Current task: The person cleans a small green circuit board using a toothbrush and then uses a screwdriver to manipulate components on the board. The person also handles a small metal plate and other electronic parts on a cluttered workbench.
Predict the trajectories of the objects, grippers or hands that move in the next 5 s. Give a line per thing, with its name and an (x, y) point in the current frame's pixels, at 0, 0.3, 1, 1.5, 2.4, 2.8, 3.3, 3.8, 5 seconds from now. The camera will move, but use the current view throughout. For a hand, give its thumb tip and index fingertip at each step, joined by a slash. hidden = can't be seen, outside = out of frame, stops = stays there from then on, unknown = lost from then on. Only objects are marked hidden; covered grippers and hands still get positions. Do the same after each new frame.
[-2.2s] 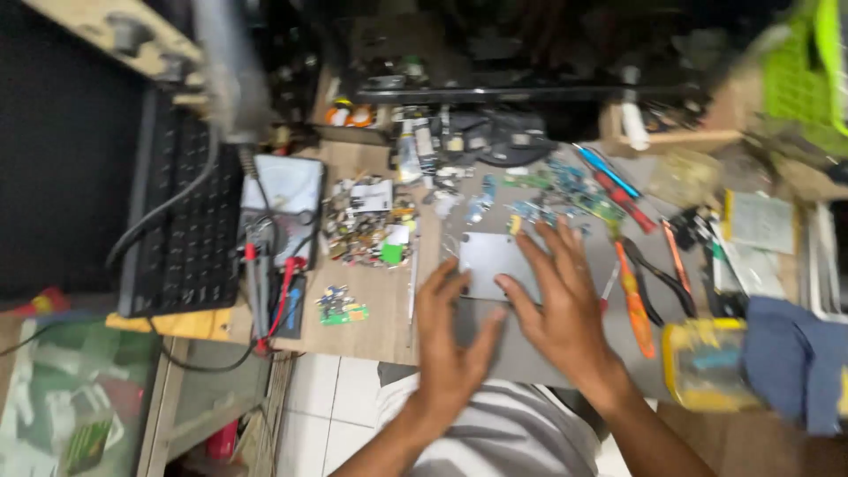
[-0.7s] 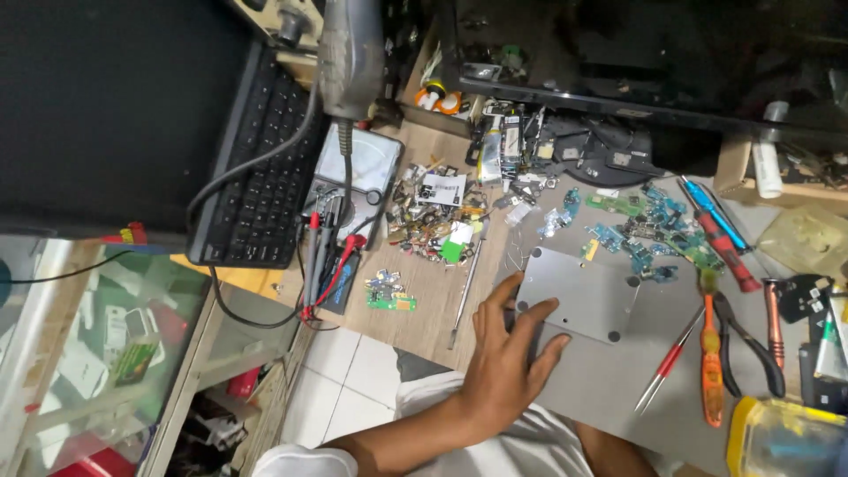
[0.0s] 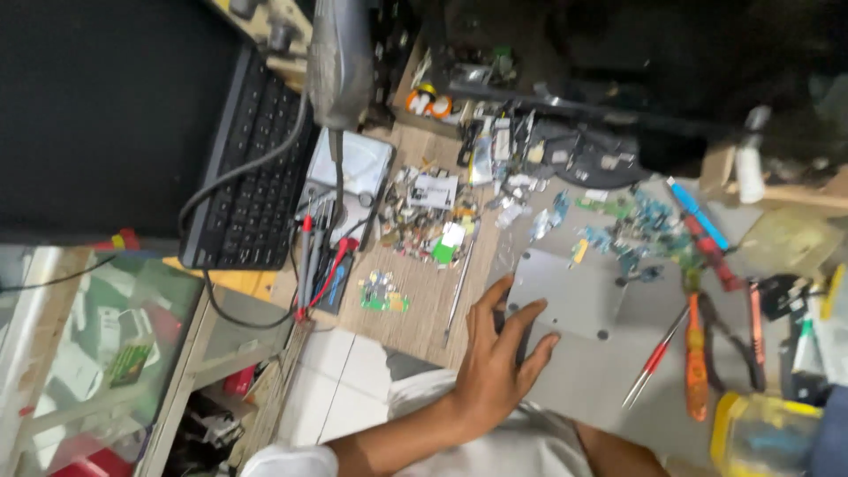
grey metal plate: (567, 294) (567, 294) (567, 294) (559, 300) (560, 308) stops
green circuit board with gold patches: (384, 302) (384, 302) (384, 302) (384, 302) (384, 302) (386, 302) (391, 293) (402, 300) (414, 312)
left hand: (550, 336)/(539, 305) (546, 343)/(539, 312) (496, 369)/(496, 356) (526, 345)/(518, 308) (357, 305)/(365, 274) (362, 297)/(367, 278) (374, 308)/(377, 296) (373, 329)/(381, 308) (547, 348)/(542, 294)

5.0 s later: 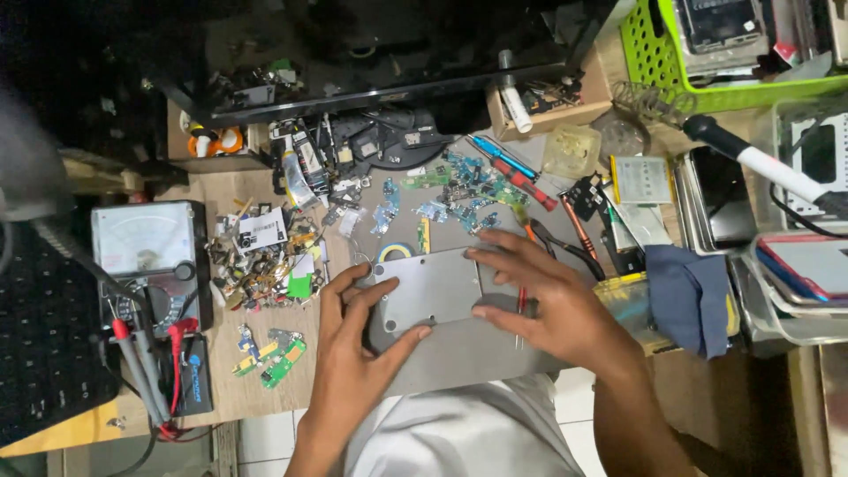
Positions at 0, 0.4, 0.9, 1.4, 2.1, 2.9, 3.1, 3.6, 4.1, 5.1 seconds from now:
small dark circuit board: hidden hidden hidden hidden hidden (457, 195) (457, 209) (455, 210) (454, 222) (442, 249)
left hand: (424, 333)/(397, 284) (422, 328)/(415, 277) (428, 330)/(408, 276) (414, 244)/(412, 227) (423, 205)/(426, 183) (448, 214)/(451, 186) (450, 220)/(450, 200) (445, 216)/(450, 200) (440, 227)/(447, 215) (427, 255)/(440, 263)
right hand: (480, 313)/(470, 257) (507, 293)/(504, 251) (514, 244)/(509, 220) (472, 214)/(470, 203) (478, 200)/(469, 177) (476, 202)/(470, 194) (482, 212)/(476, 208) (475, 212)/(467, 210) (472, 222)/(462, 216) (468, 255)/(457, 238)

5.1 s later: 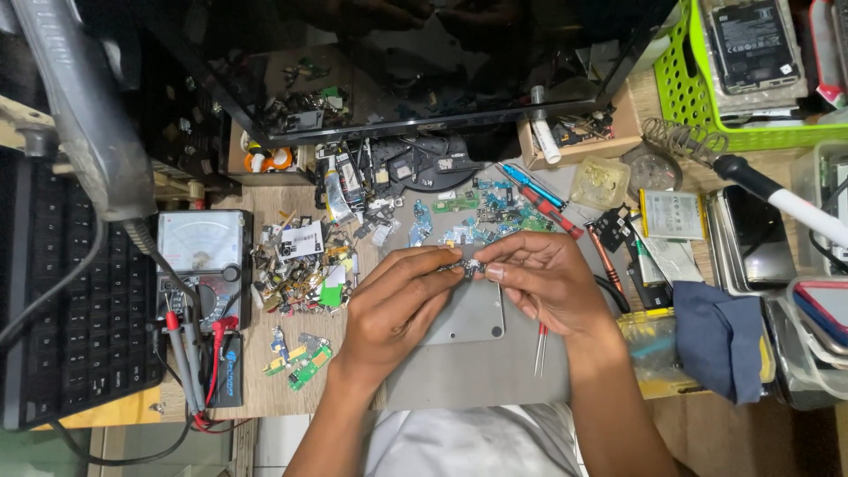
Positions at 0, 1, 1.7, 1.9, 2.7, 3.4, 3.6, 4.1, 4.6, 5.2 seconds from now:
orange toothbrush: hidden hidden (569, 278) (569, 278) (563, 283) (554, 283) (548, 287) (521, 291) (494, 297) (504, 298)
small dark circuit board: (469, 268) (470, 290) (462, 305) (470, 309) (461, 289) (447, 293) (444, 288) (443, 276) (452, 289) (452, 296)
left hand: (455, 272)/(466, 280) (458, 299)/(470, 301) (458, 318)/(468, 314) (468, 320)/(468, 311) (448, 296)/(451, 280) (438, 296)/(444, 290) (435, 291)/(442, 281) (434, 281)/(440, 270) (442, 287)/(453, 278) (444, 295)/(454, 287)
right hand: (493, 275)/(484, 259) (484, 303)/(479, 286) (486, 319)/(484, 314) (492, 316)/(485, 308) (569, 310)/(563, 270) (568, 300)/(543, 271) (545, 295)/(530, 275) (525, 294)/(509, 288) (513, 296)/(501, 291) (516, 300)/(502, 294)

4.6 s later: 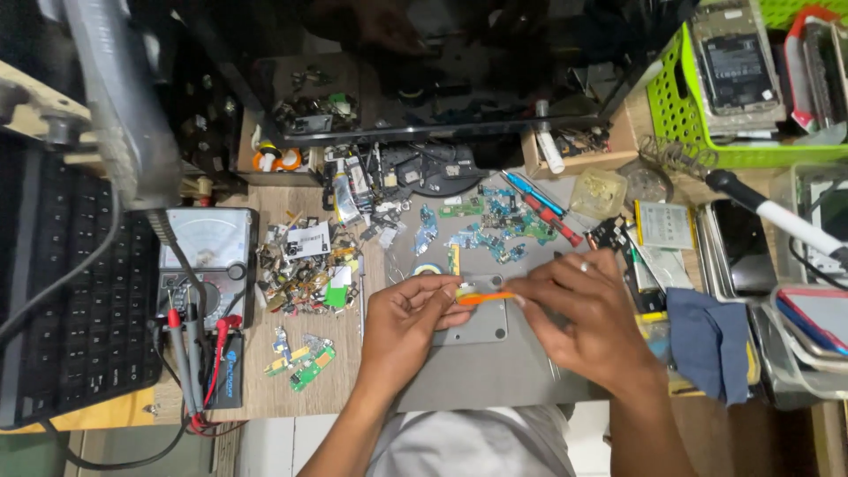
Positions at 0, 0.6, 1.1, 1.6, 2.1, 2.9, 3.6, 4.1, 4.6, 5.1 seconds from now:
orange toothbrush: (506, 295) (515, 296) (511, 294) (518, 292) (536, 281) (600, 283) stops
narrow green circuit board: (460, 208) (460, 208) (460, 208) (460, 208) (460, 208) (460, 208) (460, 208) (460, 208) (460, 208) (486, 215)
small dark circuit board: (460, 290) (458, 296) (456, 294) (455, 298) (454, 303) (465, 302) (469, 303) (466, 299) (410, 249) (433, 242)
left hand: (450, 288)/(460, 279) (452, 295)/(460, 288) (447, 294)/(454, 286) (448, 294)/(455, 287) (446, 296)/(455, 292) (459, 294)/(466, 289) (461, 299)/(470, 294) (457, 307)/(458, 286) (417, 249)/(413, 228) (421, 239)/(424, 228)
right hand: (522, 295)/(510, 290) (523, 300)/(511, 294) (520, 301)/(507, 296) (523, 297)/(510, 294) (536, 289)/(527, 284) (503, 313)/(502, 290) (489, 304)/(481, 299) (488, 303)/(481, 296) (507, 248)/(500, 239) (474, 217)/(469, 210)

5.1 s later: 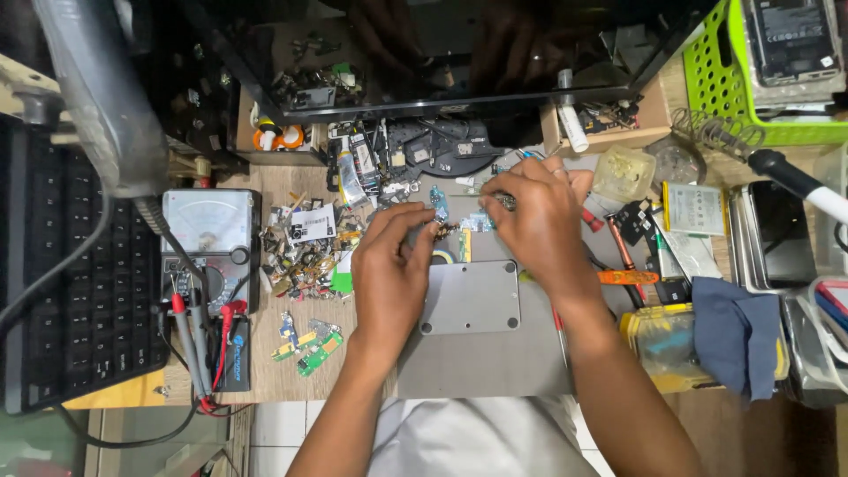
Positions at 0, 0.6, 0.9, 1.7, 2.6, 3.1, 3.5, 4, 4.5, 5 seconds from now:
orange toothbrush: (611, 277) (611, 277) (579, 278) (619, 273) stops
narrow green circuit board: (501, 199) (489, 269) (480, 279) (501, 279) (504, 291) (506, 291) (504, 294) (504, 294) (509, 306) (491, 300)
left hand: (432, 228)/(435, 215) (474, 288)/(476, 272) (465, 293)/(465, 280) (487, 297)/(485, 288) (512, 319)/(496, 266) (517, 323)/(498, 268) (513, 325)/(498, 269) (514, 327)/(497, 268) (512, 331)/(501, 275) (472, 278)/(486, 302)
right hand: (488, 203)/(483, 196) (516, 269)/(502, 248) (567, 287)/(561, 274) (539, 288)/(537, 261) (521, 292)/(514, 278) (523, 293)/(516, 277) (525, 294)/(516, 280) (520, 296)/(516, 280) (520, 302)/(510, 284) (518, 319)/(507, 293)

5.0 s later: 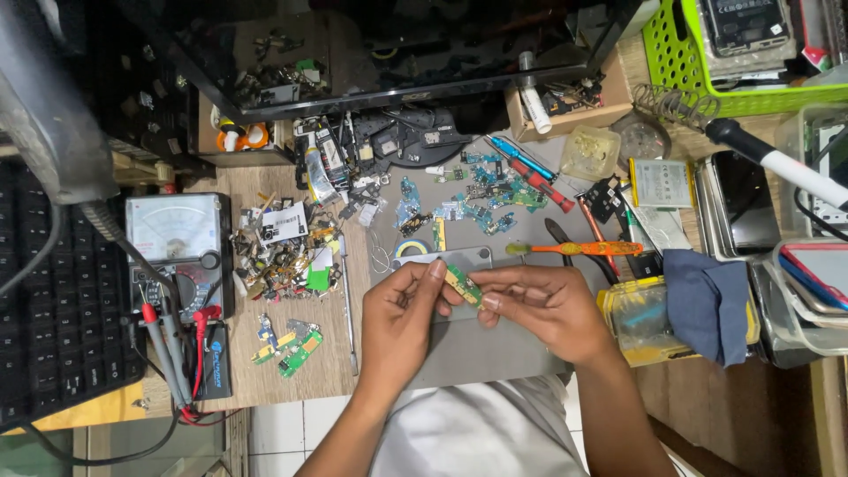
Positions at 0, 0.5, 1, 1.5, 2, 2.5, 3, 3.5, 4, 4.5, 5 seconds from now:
red-handled tweezers: (562, 307) (562, 307) (562, 307) (562, 307) (556, 294) (732, 189) (690, 146) (679, 141) (679, 141) (690, 127) (673, 125)
narrow green circuit board: (462, 285) (464, 282) (465, 279) (453, 271) (460, 264) (466, 263) (471, 255) stops
left hand: (438, 264)/(455, 287) (439, 265)/(453, 278) (453, 273)/(456, 270) (447, 291)/(439, 279) (457, 283)/(455, 277) (464, 280)/(461, 278) (468, 274)/(462, 254) (468, 275)/(463, 254) (468, 274)/(463, 246) (469, 273)/(462, 227) (470, 274)/(460, 229)
right hand: (489, 302)/(477, 277) (490, 299)/(478, 274) (490, 296)/(480, 274) (567, 255)/(564, 242) (559, 331)/(548, 296) (637, 196)/(662, 193) (618, 153)/(628, 153) (614, 152)/(625, 152) (615, 150)/(625, 150) (621, 147)/(632, 145) (614, 151)/(622, 148)

